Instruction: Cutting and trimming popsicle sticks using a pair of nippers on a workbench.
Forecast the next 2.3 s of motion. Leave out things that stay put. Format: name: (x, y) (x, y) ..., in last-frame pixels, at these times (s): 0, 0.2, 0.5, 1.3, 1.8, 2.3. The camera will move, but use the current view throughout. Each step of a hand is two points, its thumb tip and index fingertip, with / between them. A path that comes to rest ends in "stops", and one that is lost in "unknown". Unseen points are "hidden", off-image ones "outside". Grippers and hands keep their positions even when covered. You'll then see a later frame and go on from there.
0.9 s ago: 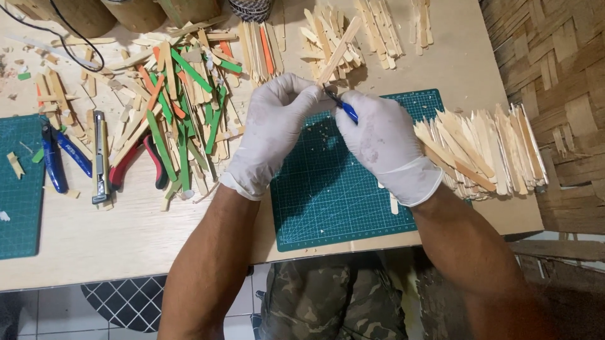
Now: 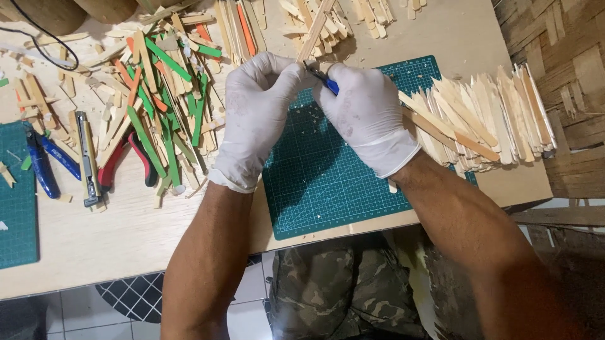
plain wooden popsicle stick: (316, 29) (312, 27) (317, 26) (324, 60) (323, 65) (326, 68)
left hand: (301, 65)/(305, 74) (300, 65)/(302, 73) (304, 70)/(299, 74) (312, 95)/(296, 96) (304, 98)/(303, 98) (308, 101)/(302, 102)
right hand: (313, 82)/(328, 77) (317, 81)/(331, 78) (313, 87)/(328, 70) (323, 94)/(345, 74) (318, 101)/(348, 85) (320, 90)/(349, 79)

